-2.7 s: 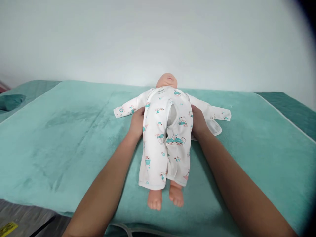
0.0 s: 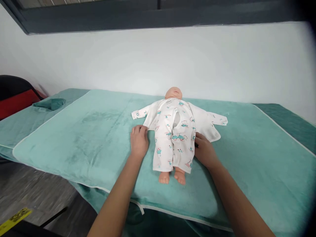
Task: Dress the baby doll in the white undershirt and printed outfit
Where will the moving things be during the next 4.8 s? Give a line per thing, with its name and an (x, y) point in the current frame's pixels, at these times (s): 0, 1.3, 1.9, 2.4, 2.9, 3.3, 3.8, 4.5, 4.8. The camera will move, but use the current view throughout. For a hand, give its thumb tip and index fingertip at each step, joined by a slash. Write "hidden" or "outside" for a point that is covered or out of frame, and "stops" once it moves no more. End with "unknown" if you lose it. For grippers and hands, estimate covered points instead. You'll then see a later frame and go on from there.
white printed baby shirt: (175, 107) (177, 108) (173, 109) (172, 112) (169, 114) (174, 111) (171, 116) (174, 113) (177, 114)
left hand: (146, 131)/(149, 129) (139, 131)/(140, 130) (139, 131)/(140, 131) (138, 131)/(139, 131) (141, 134)/(141, 131) (153, 138)/(157, 135) (154, 135)/(155, 131) (155, 138)/(156, 139) (157, 144)/(156, 150)
right hand: (189, 143)/(184, 141) (209, 119)/(208, 115) (191, 136)/(190, 136) (165, 101)/(168, 101) (165, 100)/(166, 98) (155, 112)/(150, 115) (169, 103)/(164, 104) (175, 107)/(173, 103) (193, 149)/(193, 149)

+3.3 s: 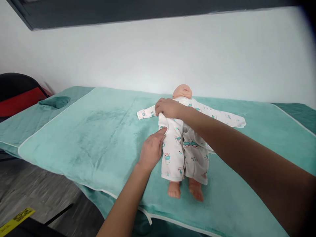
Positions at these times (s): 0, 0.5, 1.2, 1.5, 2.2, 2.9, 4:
white printed baby shirt: (185, 111) (181, 116) (186, 113) (189, 114) stops
white printed baby pants: (184, 145) (184, 145) (184, 145) (184, 145) (189, 151) stops
left hand: (162, 141)/(166, 137) (162, 137)/(163, 132) (164, 141)/(165, 142) (166, 148)/(165, 154) (157, 140)/(156, 149) (156, 139)/(156, 147) (157, 139)/(159, 144)
right hand: (162, 112)/(157, 115) (179, 102)/(174, 103) (187, 106)/(185, 102) (210, 156)/(210, 156) (219, 198)/(215, 192) (201, 190)/(192, 187) (197, 177)/(196, 184)

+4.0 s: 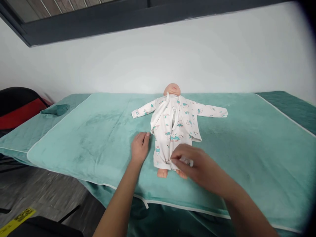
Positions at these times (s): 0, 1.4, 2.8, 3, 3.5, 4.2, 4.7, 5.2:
white printed baby pants: (172, 142) (172, 148) stops
left hand: (148, 134)/(151, 139) (171, 94)/(171, 96) (170, 93)/(172, 91) (170, 93)/(172, 92) (173, 91)/(174, 94) (172, 95)/(173, 93) (171, 97)/(170, 92) (172, 93)/(169, 92)
right hand: (176, 158)/(175, 164) (175, 92)/(175, 94) (175, 93)/(174, 94) (174, 94)/(173, 94) stops

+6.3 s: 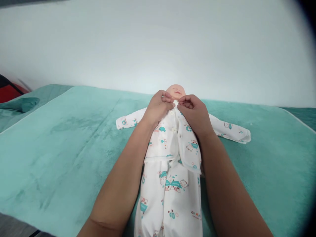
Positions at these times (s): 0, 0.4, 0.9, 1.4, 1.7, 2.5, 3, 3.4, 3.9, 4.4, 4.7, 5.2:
left hand: (174, 106)/(171, 99) (175, 102)/(174, 99) (173, 104)/(167, 99) (173, 104)/(166, 98) (173, 105)/(166, 99) (170, 105)/(174, 102) (172, 116)/(172, 118) (172, 114)/(170, 117) (175, 115)/(174, 117) (177, 118)/(175, 116) (172, 122)/(174, 116) (170, 123)/(174, 118)
right hand: (179, 107)/(179, 102) (178, 108)/(178, 103) (178, 108)/(177, 102) (179, 107)/(179, 105) (179, 107)/(180, 107) (181, 108)/(177, 106) (174, 127)/(177, 121) (182, 118)/(182, 120) (180, 119)/(178, 117) (175, 124)/(175, 119) (174, 127)/(175, 121) (176, 127)/(177, 121)

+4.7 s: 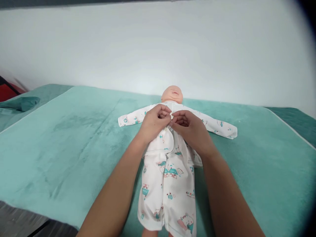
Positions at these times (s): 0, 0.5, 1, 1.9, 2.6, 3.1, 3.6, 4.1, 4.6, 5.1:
left hand: (170, 118)/(171, 113) (169, 120)/(171, 115) (168, 119)/(167, 114) (170, 120)/(170, 122) (171, 128)/(169, 129) (173, 126)/(172, 126) (174, 126)/(173, 126) (174, 128)/(174, 124) (173, 128)/(174, 125) (170, 129)/(174, 126)
right hand: (171, 122)/(173, 117) (173, 122)/(174, 117) (174, 121)/(174, 116) (176, 122)/(182, 129) (177, 125)/(183, 135) (175, 122)/(179, 134) (175, 124)/(176, 133) (171, 133)/(176, 130) (175, 127)/(176, 127) (174, 127)/(176, 126)

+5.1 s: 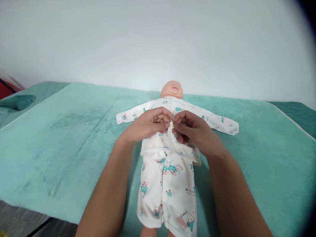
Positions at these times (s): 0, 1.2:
left hand: (170, 126)/(174, 122) (150, 106)/(149, 106)
right hand: (173, 123)/(175, 123) (160, 148)/(162, 154)

